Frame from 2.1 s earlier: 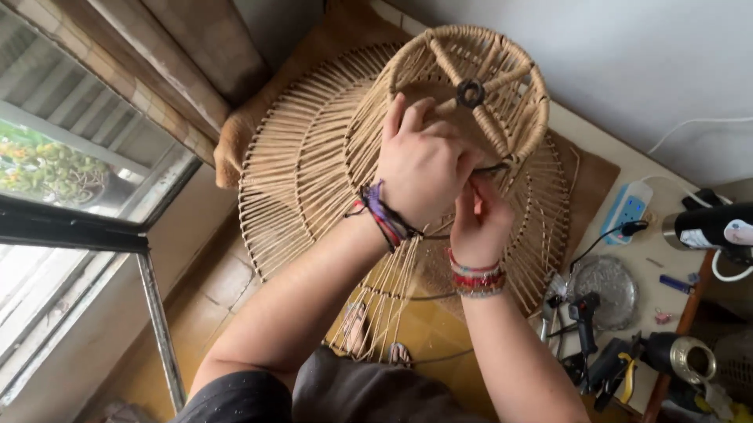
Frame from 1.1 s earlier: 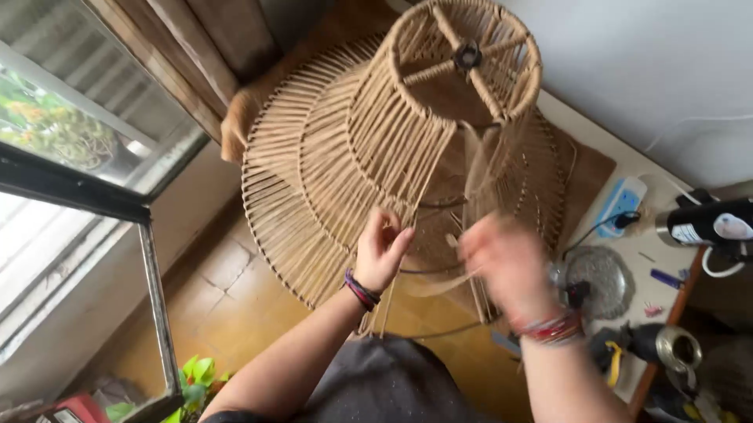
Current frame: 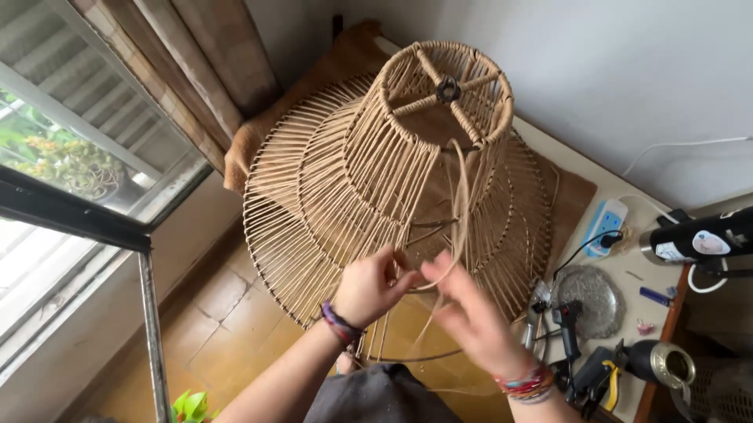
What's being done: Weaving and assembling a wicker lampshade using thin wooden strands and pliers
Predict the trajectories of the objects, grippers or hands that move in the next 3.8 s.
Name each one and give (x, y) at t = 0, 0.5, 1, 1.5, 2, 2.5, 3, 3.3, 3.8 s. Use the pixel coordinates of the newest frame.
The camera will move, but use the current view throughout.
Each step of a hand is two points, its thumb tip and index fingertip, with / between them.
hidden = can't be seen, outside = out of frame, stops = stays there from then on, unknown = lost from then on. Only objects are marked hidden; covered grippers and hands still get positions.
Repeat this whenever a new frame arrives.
thin tan wicker strand: (461, 241) (467, 233) (437, 277) (426, 192) (501, 128) (457, 227) (484, 229) (438, 219) (432, 266)
left hand: (418, 271)/(406, 271) (415, 265)/(397, 238) (400, 245)/(424, 215) (446, 118)/(430, 120) (478, 138)/(466, 148) (440, 239)/(433, 250) (447, 267)/(433, 263) (426, 248)/(438, 259) (439, 258)/(436, 278)
right hand: (440, 312)/(441, 261) (464, 280)/(438, 259) (439, 215)/(433, 199) (435, 173)/(432, 167) (436, 212)/(435, 197) (520, 191)/(483, 201) (439, 273)/(427, 262) (439, 308)/(440, 320) (435, 318)/(434, 323)

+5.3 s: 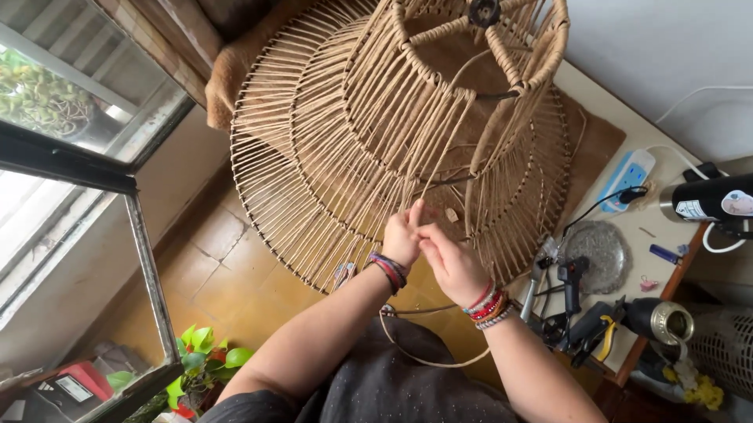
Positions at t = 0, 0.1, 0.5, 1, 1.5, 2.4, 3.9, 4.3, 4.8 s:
thin tan wicker strand: (429, 362) (434, 361) (453, 293) (385, 252) (452, 312) (458, 241) (549, 234) (478, 278) (446, 383)
left hand: (427, 203)/(434, 219) (424, 207)/(426, 223) (421, 194)/(443, 213) (439, 187)/(453, 199) (446, 211)/(443, 205) (408, 239)/(421, 252) (400, 268)/(407, 268) (403, 274)/(409, 275) (404, 279)/(403, 286)
right hand: (426, 246)/(416, 233) (431, 244)/(424, 237) (457, 245)/(449, 235) (443, 176)/(443, 179) (445, 155)/(444, 156) (476, 286)/(460, 295) (420, 238)/(405, 232) (474, 198)/(482, 178) (428, 344)/(435, 354)

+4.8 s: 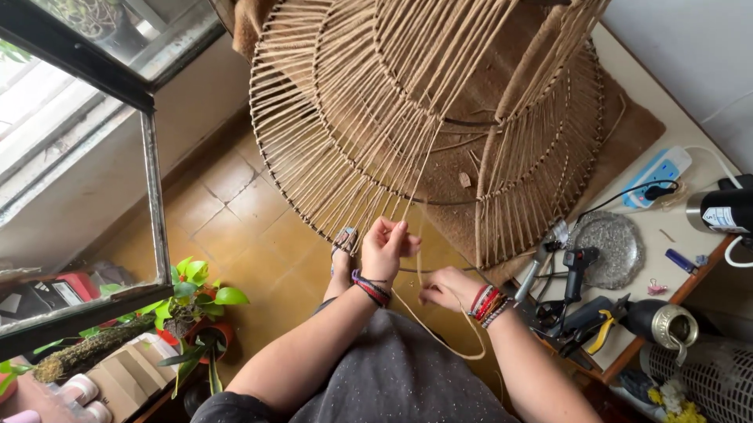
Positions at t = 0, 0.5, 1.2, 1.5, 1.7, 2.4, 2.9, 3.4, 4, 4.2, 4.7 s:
thin tan wicker strand: (429, 333) (440, 341) (435, 207) (446, 308) (448, 312) (414, 220) (434, 192) (440, 224) (452, 203) (453, 219) (459, 229)
left hand: (405, 223)/(403, 230) (409, 212)/(409, 214) (411, 204)/(410, 203) (409, 206)/(416, 208) (416, 207)/(420, 206) (426, 227)/(431, 218) (400, 202)/(420, 209) (414, 206)/(423, 204) (399, 240)/(409, 243) (394, 243)/(404, 249) (388, 240)/(398, 251)
right hand: (418, 293)/(423, 305) (428, 295)/(430, 291) (447, 184)/(434, 188) (422, 191)/(418, 192) (415, 200)/(417, 205) (418, 183)/(418, 183) (437, 201)/(427, 205) (459, 193)/(455, 203) (461, 219)/(427, 225) (451, 233)/(429, 230) (400, 217)/(402, 217)

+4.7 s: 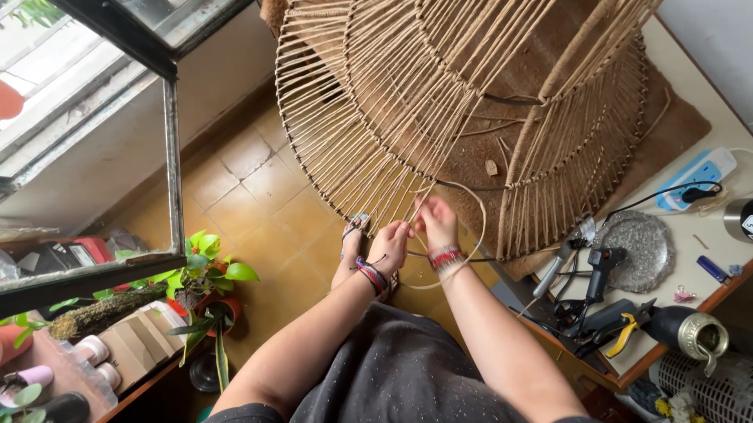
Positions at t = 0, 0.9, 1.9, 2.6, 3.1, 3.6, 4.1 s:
thin tan wicker strand: (480, 217) (455, 261) (429, 222) (439, 234) (412, 252) (379, 275) (395, 266)
left hand: (405, 224)/(414, 237) (412, 228)/(420, 244) (429, 241)/(431, 257) (398, 266)/(390, 272) (400, 256)/(404, 260) (393, 257)/(403, 263) (395, 249)/(399, 248)
right hand: (418, 202)/(420, 202) (471, 209)/(457, 202) (441, 288)/(442, 293) (420, 297)/(408, 296) (403, 322)/(397, 316) (417, 301)/(404, 295) (424, 259)/(414, 258)

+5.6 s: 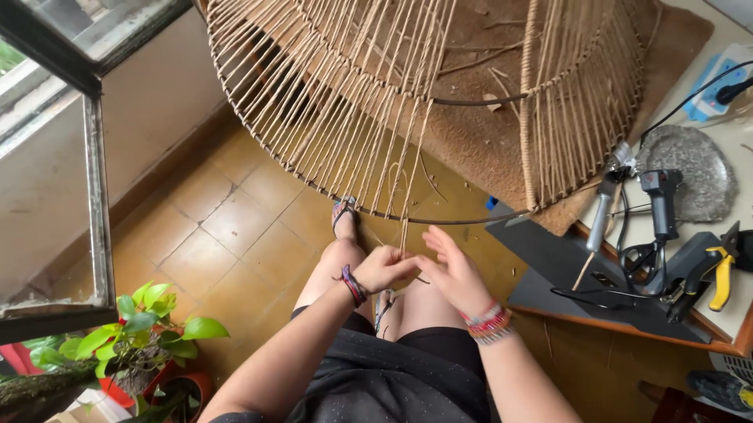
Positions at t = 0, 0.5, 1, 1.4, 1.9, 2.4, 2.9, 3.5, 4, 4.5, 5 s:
thin tan wicker strand: (404, 229) (441, 207) (477, 271) (400, 241) (422, 219) (418, 175) (409, 163) (511, 152) (476, 122) (481, 229) (416, 135)
left hand: (418, 262)/(409, 278) (406, 247)/(395, 266) (422, 271)/(398, 281) (413, 259)/(408, 282) (407, 206)/(411, 210) (419, 234)/(408, 236) (443, 55)/(442, 52) (433, 180)/(422, 197) (446, 201)/(423, 182) (443, 194)/(420, 149) (411, 195)/(418, 135)
right hand: (418, 262)/(429, 229) (422, 261)/(424, 236) (426, 283)/(422, 269) (426, 303)/(429, 291) (460, 254)/(441, 245) (431, 119)/(430, 129) (459, 80)/(449, 80) (572, 35)/(536, 28) (523, 108)/(479, 116) (532, 112)/(503, 103) (477, 122)/(463, 107)

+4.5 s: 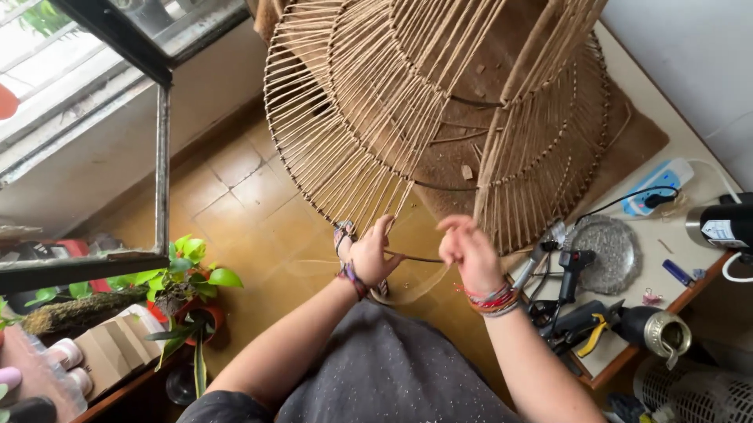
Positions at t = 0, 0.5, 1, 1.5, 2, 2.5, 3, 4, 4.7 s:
thin tan wicker strand: (412, 294) (394, 212) (398, 212) (421, 230) (433, 224) (452, 171) (441, 198) (412, 217) (373, 197)
left hand: (402, 257)/(393, 223) (382, 251)/(393, 215) (443, 211)/(431, 192) (451, 143)/(449, 136) (459, 86)/(455, 94) (434, 203)/(425, 217) (415, 208)/(411, 207) (433, 201)/(436, 202) (333, 208)/(329, 220)
right hand: (456, 235)/(441, 223) (438, 211)/(431, 198) (421, 180)/(419, 188) (469, 93)/(460, 94) (464, 130)/(456, 132) (497, 101)/(476, 117) (458, 233)/(450, 234) (435, 186)/(435, 188) (439, 164)/(435, 164)

